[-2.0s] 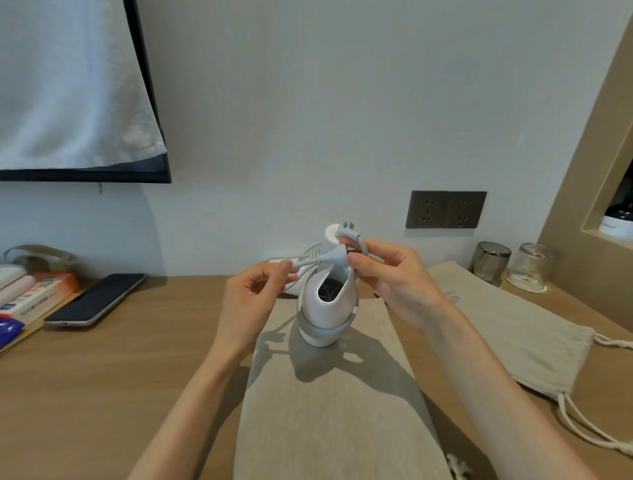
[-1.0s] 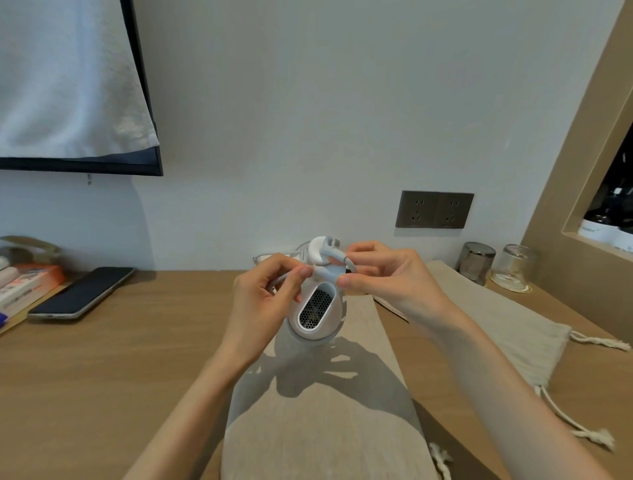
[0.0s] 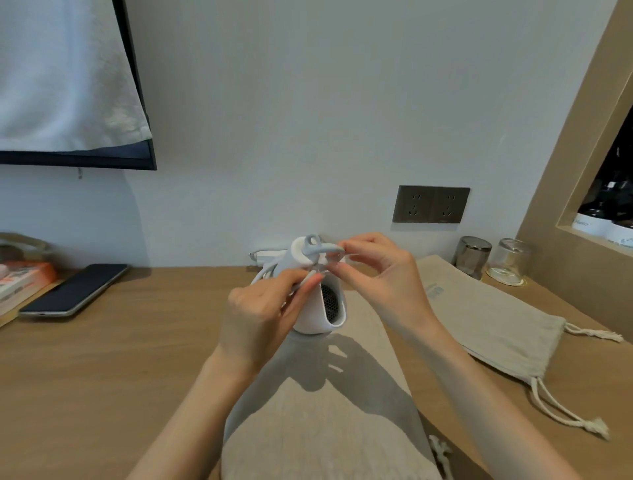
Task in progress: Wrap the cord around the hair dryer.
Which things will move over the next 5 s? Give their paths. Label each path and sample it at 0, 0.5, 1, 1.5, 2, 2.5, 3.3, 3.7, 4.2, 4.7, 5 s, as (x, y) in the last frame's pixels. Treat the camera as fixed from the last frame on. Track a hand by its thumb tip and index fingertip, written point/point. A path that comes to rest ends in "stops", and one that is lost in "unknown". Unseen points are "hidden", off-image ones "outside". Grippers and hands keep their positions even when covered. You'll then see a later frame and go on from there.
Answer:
white hair dryer with grey cord: (311, 289) (311, 289) (307, 289) (310, 292) (302, 291) (301, 290) (304, 298) (301, 282) (316, 313) (300, 326) (300, 326)
left hand: (312, 276)/(304, 277) (306, 273)/(299, 273) (302, 272)/(295, 273) (312, 267)/(285, 253) (298, 262)/(297, 241) (295, 265)/(297, 241) (303, 272)/(303, 247) (287, 249)/(283, 232) (288, 267)/(284, 257) (250, 293)/(268, 281) (258, 294)/(273, 262)
right hand: (328, 264)/(328, 248) (323, 263)/(333, 259) (338, 261)/(338, 248) (332, 257)/(325, 237) (368, 240)/(382, 219) (406, 239)/(383, 236) (397, 226)/(365, 232) (406, 215)/(385, 219) (396, 257)/(381, 269) (357, 272)/(358, 278) (358, 271)/(356, 276)

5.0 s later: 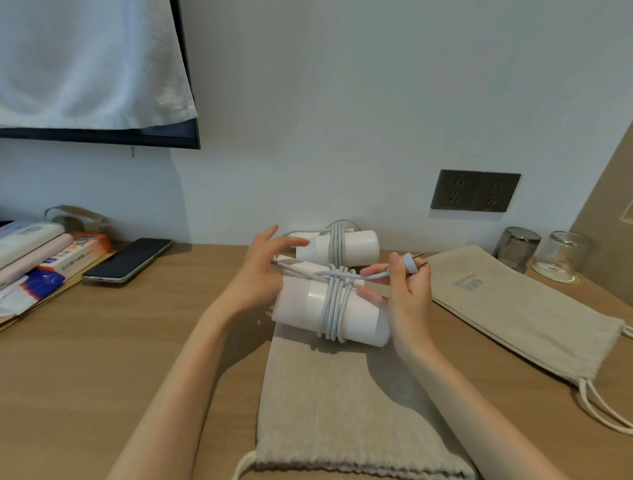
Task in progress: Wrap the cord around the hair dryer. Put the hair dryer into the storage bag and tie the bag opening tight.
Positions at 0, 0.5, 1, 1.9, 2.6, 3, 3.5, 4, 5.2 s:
white hair dryer with grey cord: (332, 306) (343, 308) (339, 309) (331, 299) (511, 286) (600, 341) outside outside outside
left hand: (292, 272)/(307, 242) (360, 294)/(357, 260) (358, 292)/(358, 265) (329, 274)/(325, 267) (547, 254)/(538, 237) outside (613, 332)/(616, 305) (514, 292)/(519, 263) (291, 301)/(301, 289)
right hand: (395, 254)/(392, 259) (404, 268)/(404, 276) (396, 299)/(384, 294) (356, 338)/(361, 281) (585, 338)/(619, 264) outside outside outside (305, 262)/(295, 248)

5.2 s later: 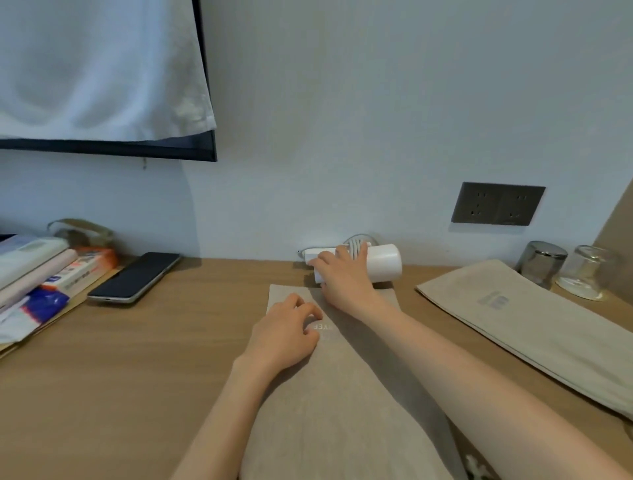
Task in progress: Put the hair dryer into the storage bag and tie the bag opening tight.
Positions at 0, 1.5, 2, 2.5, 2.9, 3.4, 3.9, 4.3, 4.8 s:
white hair dryer with grey cord: (356, 262) (395, 279) (418, 271) (481, 289) (516, 316) (563, 354) (505, 397) (487, 367) (472, 363)
beige drawstring storage bag: (341, 376) (341, 376) (345, 380) (369, 358) (374, 358) (358, 336) (364, 339) (348, 328) (350, 327)
left hand: (313, 323)/(323, 309) (315, 320)/(326, 309) (321, 321)/(326, 305) (343, 320)/(328, 311) (462, 479)/(465, 413) (439, 345)/(434, 354) (472, 306)/(465, 307) (407, 374)/(424, 324) (418, 366)/(414, 324)
right hand: (324, 278)/(313, 264) (385, 312)/(391, 257) (408, 294)/(416, 245) (478, 322)/(482, 253) (521, 358)/(525, 276) (585, 430)/(578, 316) (516, 461)/(493, 350) (491, 405)/(487, 324) (468, 406)/(477, 317)

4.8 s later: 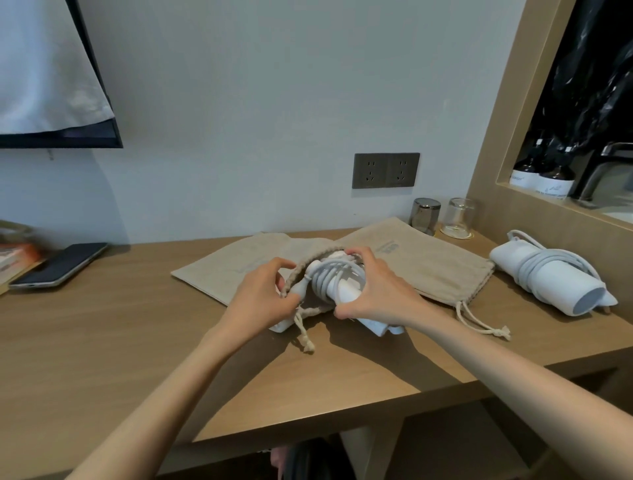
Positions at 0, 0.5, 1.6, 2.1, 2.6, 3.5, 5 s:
white hair dryer with grey cord: (345, 285) (337, 298) (337, 296) (326, 294) (305, 280) hidden hidden
beige drawstring storage bag: (252, 273) (255, 275) (257, 273) (248, 272) (240, 263) (278, 262) (321, 221)
left hand: (299, 290)/(298, 261) (300, 285)/(300, 263) (300, 287)/(309, 262) (294, 273)/(304, 255) (286, 274)/(293, 254) (295, 297)/(282, 263) (251, 132)/(252, 120)
right hand: (334, 311)/(344, 250) (322, 298)/(326, 276) (324, 351)/(342, 267) (335, 331)/(327, 272) (292, 288)/(302, 258) (344, 267)/(340, 273) (385, 120)/(379, 114)

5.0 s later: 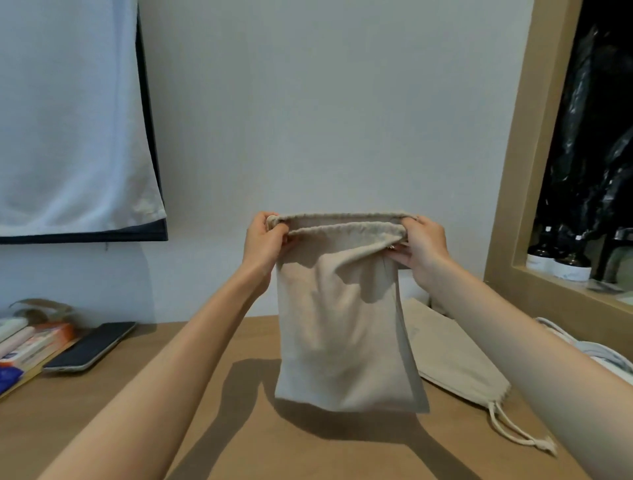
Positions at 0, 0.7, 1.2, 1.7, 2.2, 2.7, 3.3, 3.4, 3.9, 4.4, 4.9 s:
beige drawstring storage bag: (344, 317) (327, 286) (330, 348) (333, 345) (338, 331) (338, 334) (336, 336) (338, 337) (337, 333) (341, 336) (346, 335)
left hand: (282, 233)/(284, 225) (271, 257)/(277, 254) (299, 347)/(297, 359) (296, 371)/(298, 378) (317, 378)/(323, 365) (293, 383)/(295, 370) (274, 346)/(259, 366) (260, 341)/(247, 361) (252, 339)/(247, 356) (364, 377)/(370, 354) (401, 389)/(399, 388)
right hand: (400, 222)/(394, 218) (386, 249)/(377, 252) (368, 350)/(358, 346) (352, 366)/(328, 350) (373, 356)/(353, 344) (310, 383)/(307, 372) (281, 377)/(278, 379) (289, 377)/(285, 379) (325, 374)/(320, 361) (401, 399)/(406, 387) (424, 399)/(428, 401)

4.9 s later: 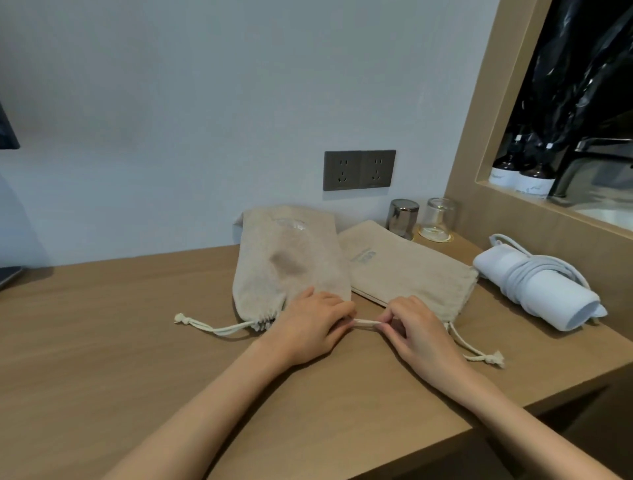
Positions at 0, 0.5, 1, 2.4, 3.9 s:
left hand: (353, 320)/(351, 317) (299, 324)/(307, 315) (255, 327)/(232, 321) (267, 298)/(266, 320) (243, 305)/(224, 330)
right hand: (377, 326)/(382, 329) (395, 328)/(400, 331) (310, 334)/(320, 322) (353, 284)/(355, 305) (324, 297)/(343, 307)

